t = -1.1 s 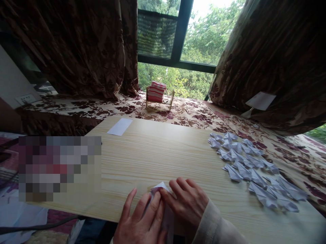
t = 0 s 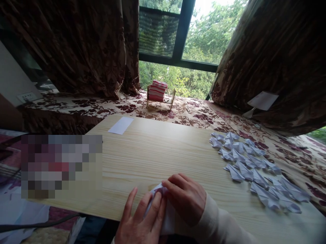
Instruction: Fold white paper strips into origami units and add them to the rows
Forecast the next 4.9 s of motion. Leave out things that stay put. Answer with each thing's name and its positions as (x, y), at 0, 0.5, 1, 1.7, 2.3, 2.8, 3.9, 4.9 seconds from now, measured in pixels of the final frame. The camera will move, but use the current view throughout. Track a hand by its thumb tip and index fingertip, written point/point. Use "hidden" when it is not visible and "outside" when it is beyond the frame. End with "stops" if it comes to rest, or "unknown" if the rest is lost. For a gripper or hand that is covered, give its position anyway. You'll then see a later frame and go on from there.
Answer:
white origami paper piece: (166, 207) (167, 209) (166, 210) (167, 212) (167, 211) (166, 220) (182, 202) (178, 200)
left hand: (170, 226)/(168, 200) (168, 224)/(168, 200) (169, 225)/(170, 198) (169, 225)/(171, 200) (168, 226)/(170, 198) (166, 237)/(167, 196) outside/(176, 214) (174, 239)/(176, 214)
right hand: (168, 188)/(161, 186) (167, 192)/(160, 188) (168, 194)/(164, 190) (166, 195)/(163, 191) (169, 196)/(165, 185) (173, 199)/(168, 190) (199, 196)/(190, 181) (180, 187)/(187, 192)

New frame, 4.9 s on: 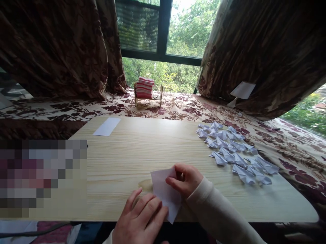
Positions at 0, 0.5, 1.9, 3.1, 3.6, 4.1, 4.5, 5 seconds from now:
white origami paper piece: (166, 192) (168, 189) (170, 191) (172, 192) (171, 192) (168, 182) (168, 181) (169, 178)
left hand: (163, 228)/(165, 205) (156, 179)/(156, 158) (167, 199)/(168, 184) (165, 204)/(168, 188) (164, 203)/(168, 189) (160, 184)/(161, 179) (165, 169)/(165, 170) (165, 198)/(168, 187)
right hand: (168, 179)/(175, 183) (172, 182)/(176, 185) (176, 183)/(177, 188) (180, 185)/(177, 188) (181, 187)/(178, 189) (173, 191)/(167, 185) (172, 193)/(166, 184) (171, 193)/(165, 185)

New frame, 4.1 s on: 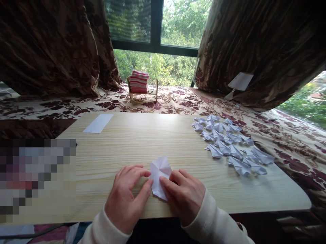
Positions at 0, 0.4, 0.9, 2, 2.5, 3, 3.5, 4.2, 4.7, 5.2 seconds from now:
white origami paper piece: (159, 178) (160, 176) (161, 174) (158, 180) (156, 183) (154, 190) (156, 188) (159, 191) (162, 191) (163, 190)
left hand: (150, 181)/(152, 175) (157, 165)/(158, 165) (156, 195)/(159, 183) (159, 203)/(162, 186) (159, 207)/(161, 188) (143, 194)/(145, 183) (146, 189)/(153, 179) (157, 210)/(161, 187) (166, 217)/(164, 195) (170, 217)/(167, 191)
right hand: (165, 186)/(159, 181) (165, 189)/(158, 179) (163, 189)/(158, 180) (163, 169)/(166, 175) (163, 179)/(162, 181) (164, 182)/(156, 182) (165, 180)/(164, 187) (166, 182)/(164, 185) (165, 182)/(165, 184) (171, 185)/(160, 183)

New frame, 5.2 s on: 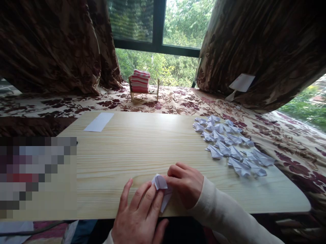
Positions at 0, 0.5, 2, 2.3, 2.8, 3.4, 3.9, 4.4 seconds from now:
left hand: (170, 217)/(167, 191) (167, 214)/(167, 192) (166, 215)/(169, 195) (166, 214)/(169, 195) (165, 215)/(167, 196) (162, 223)/(163, 200) (150, 197)/(155, 189) (150, 193)/(156, 186)
right hand: (171, 185)/(160, 183) (168, 180)/(159, 178) (173, 189)/(163, 185) (163, 182)/(158, 178) (161, 182)/(156, 180) (162, 189)/(155, 181) (162, 184)/(155, 181) (167, 186)/(157, 184)

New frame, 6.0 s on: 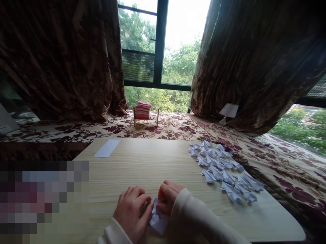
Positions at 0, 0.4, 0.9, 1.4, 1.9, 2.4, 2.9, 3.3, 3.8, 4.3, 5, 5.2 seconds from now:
white origami paper piece: (158, 217) (161, 165) (159, 157) (159, 160) (154, 154) (160, 157) (154, 158) (153, 158) (155, 161) (156, 162) stops
left hand: (150, 203)/(151, 205) (158, 162)/(159, 168) (159, 152)/(158, 154) (159, 153)/(159, 157) (151, 150)/(151, 148) (158, 154)/(158, 156) (155, 151)/(154, 153) (154, 151)/(154, 153) (158, 153)/(157, 155) (158, 154)/(158, 156) (159, 155)/(160, 155) (160, 157)/(161, 157)
right hand: (162, 207)/(161, 202) (161, 158)/(160, 157) (161, 149)/(161, 154) (161, 151)/(162, 154) (163, 150)/(160, 155) (165, 150)/(165, 155) (159, 160)/(158, 152) (160, 158)/(156, 156) (160, 156)/(158, 156) (160, 156)/(159, 156) stops

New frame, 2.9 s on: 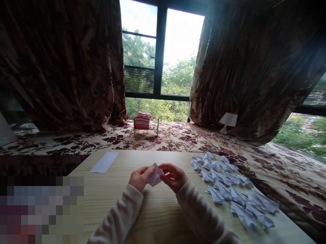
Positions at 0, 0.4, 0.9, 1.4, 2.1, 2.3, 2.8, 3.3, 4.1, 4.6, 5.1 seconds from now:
white origami paper piece: (154, 175) (154, 175) (156, 178) (157, 179) (158, 178) (159, 179) (158, 178) (159, 178) (164, 178) (162, 177) (161, 176)
left hand: (155, 167)/(155, 169) (155, 167)/(155, 168) (158, 169)/(158, 170) (159, 170)/(159, 171) (159, 171)/(161, 171) (160, 173)/(162, 173) (162, 175)/(162, 175) (161, 173)/(162, 172) (160, 175)/(162, 171) (159, 172)/(159, 170) (159, 171)/(159, 168)
right hand: (160, 176)/(159, 167) (161, 175)/(157, 172) (161, 173)/(159, 172) (161, 172)/(160, 173) (162, 173)/(161, 173) (163, 172)/(162, 173) (161, 172)/(162, 170) (163, 169)/(162, 173) stops

